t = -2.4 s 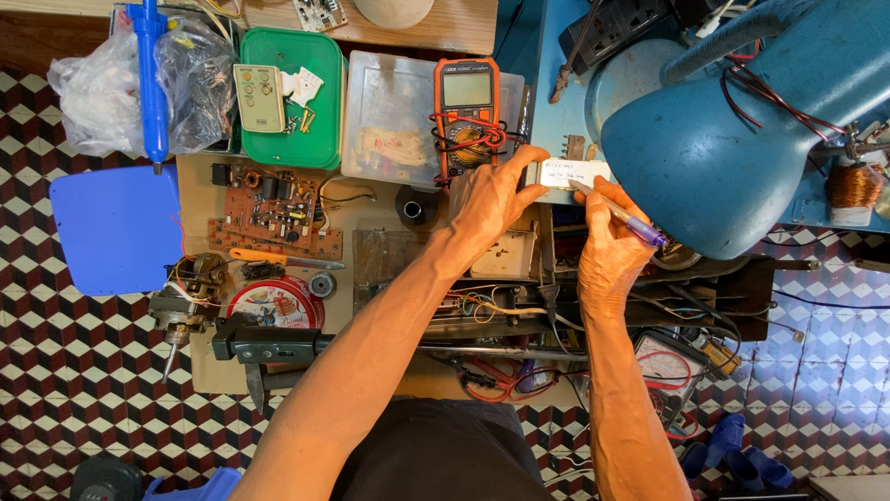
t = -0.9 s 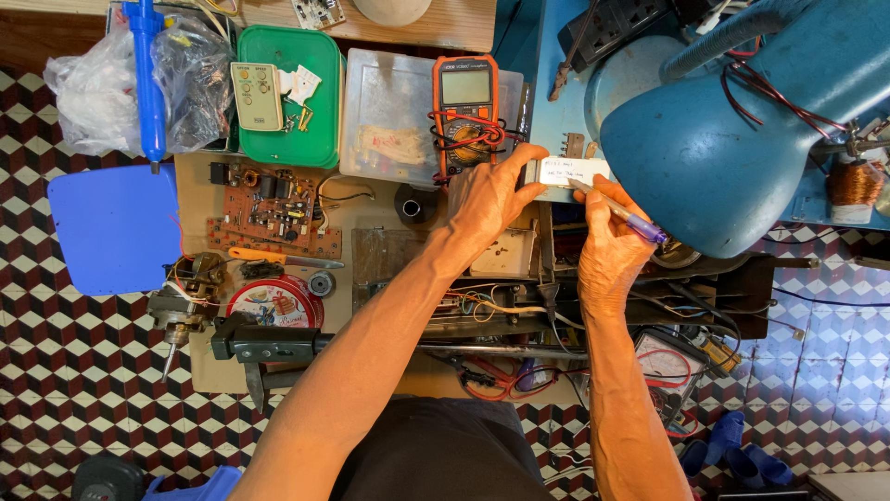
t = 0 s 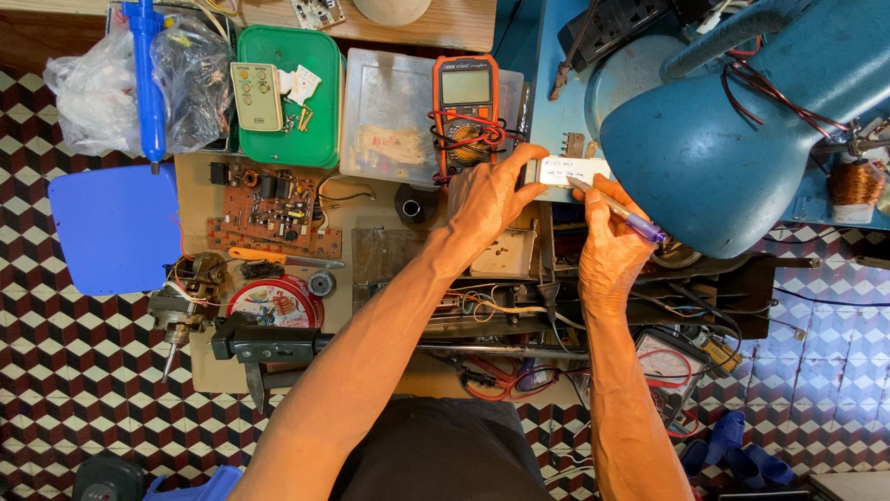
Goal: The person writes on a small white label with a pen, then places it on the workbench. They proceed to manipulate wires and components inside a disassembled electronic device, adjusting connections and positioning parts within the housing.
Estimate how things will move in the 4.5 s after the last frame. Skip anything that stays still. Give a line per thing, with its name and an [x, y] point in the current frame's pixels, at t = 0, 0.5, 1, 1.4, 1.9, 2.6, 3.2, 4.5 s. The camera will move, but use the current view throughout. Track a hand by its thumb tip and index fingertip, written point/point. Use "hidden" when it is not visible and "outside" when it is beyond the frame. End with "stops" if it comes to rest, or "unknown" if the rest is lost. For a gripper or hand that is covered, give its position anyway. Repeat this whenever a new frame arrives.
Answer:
right hand: [593, 194]/[599, 177] [593, 193]/[598, 177] [603, 194]/[618, 176] [598, 194]/[603, 179] stops

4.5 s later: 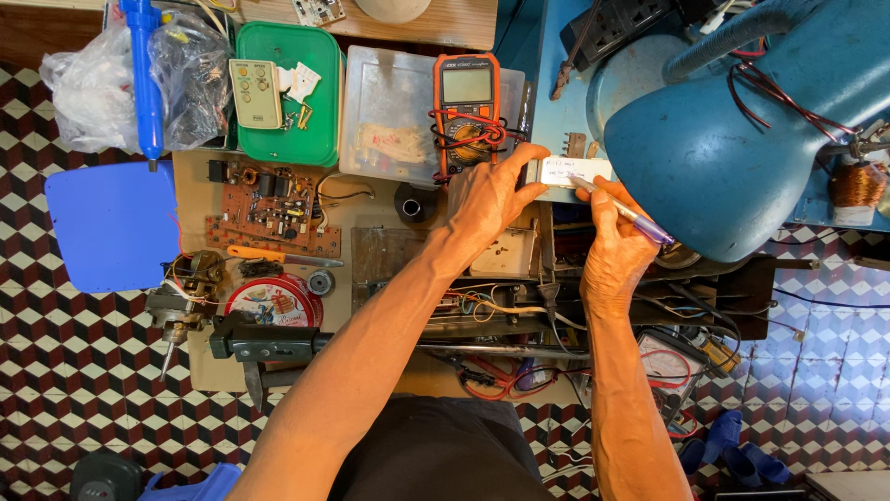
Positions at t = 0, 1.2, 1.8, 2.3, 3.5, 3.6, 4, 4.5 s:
white and blue ballpoint pen: [623, 210] [622, 210] [619, 210] [618, 209] [619, 209] [618, 208] [622, 209] [637, 275]
right hand: [599, 194]/[605, 178] [599, 193]/[603, 178] [598, 194]/[600, 180] [598, 194]/[605, 179] [599, 193]/[603, 178] [599, 193]/[605, 178] [605, 192]/[615, 176] [618, 258]/[622, 248]

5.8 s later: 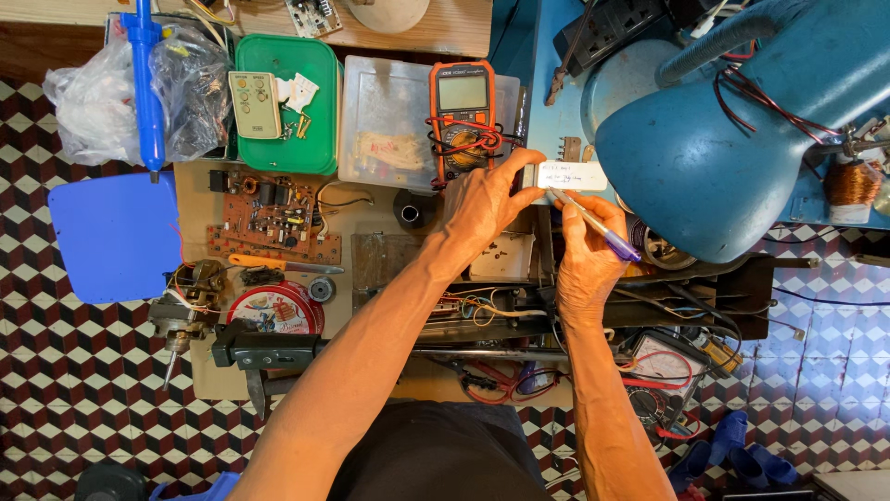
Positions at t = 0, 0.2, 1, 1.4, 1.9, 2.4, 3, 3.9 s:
white and blue ballpoint pen: [595, 224] [593, 222] [588, 219] [590, 220] [620, 208] [614, 202] [607, 198] [604, 197]
right hand: [572, 206]/[578, 198] [568, 206]/[575, 196] [564, 204]/[573, 194] [565, 204]/[572, 194] [594, 190]/[602, 176] [593, 186]/[609, 164] [585, 187]/[599, 170] [581, 188]/[588, 173]

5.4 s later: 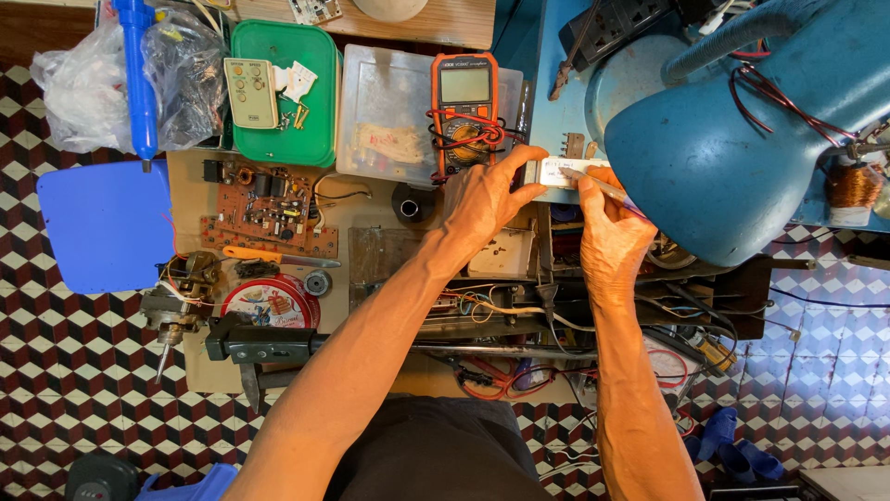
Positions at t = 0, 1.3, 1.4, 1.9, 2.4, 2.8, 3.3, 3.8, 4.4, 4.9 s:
white and blue ballpoint pen: [612, 192] [635, 233] [636, 256] [560, 360] [523, 397] [527, 432] [532, 464] [415, 433] [358, 177] [372, 109]
left hand: [540, 190]/[538, 154] [543, 187]/[538, 142] [544, 192]/[539, 137] [466, 292]/[488, 281] [455, 346]/[482, 335] [483, 378]/[514, 377] [472, 448]/[498, 430] [395, 470]/[397, 443] [331, 206]/[337, 200] [322, 199]/[329, 184]
right hand: [585, 181]/[591, 173] [606, 216]/[613, 202] [616, 241]/[622, 231] [534, 353]/[542, 333] [490, 407]/[498, 391] [488, 444]/[498, 432] [503, 485]/[499, 471] [598, 496]/[589, 453] [532, 419]/[529, 401] [460, 420]/[467, 400]

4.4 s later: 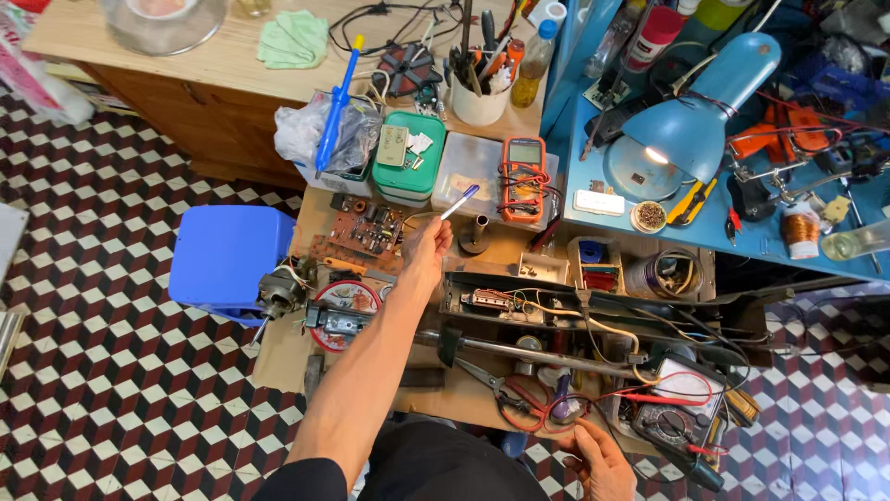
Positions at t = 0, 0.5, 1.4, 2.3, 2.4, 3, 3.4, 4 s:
white and blue ballpoint pen: [456, 206] [469, 176] stops
black power cord with plug: [584, 298] [584, 298] [584, 298] [584, 298] [569, 301] [684, 325] [711, 350] [711, 350]
left hand: [437, 217]/[440, 217] [428, 217]/[431, 214] [478, 350]/[475, 339] [503, 301]/[503, 284] [519, 307]/[518, 295] [534, 316]/[533, 308] [537, 301]/[536, 286] [535, 304]/[531, 297]
right hand: [581, 428]/[576, 420] [522, 383]/[526, 378] [564, 359]/[562, 349] [600, 339]/[603, 332] [588, 334]/[596, 327] [667, 350]/[669, 351] [599, 381]/[600, 372] [648, 381]/[645, 378]

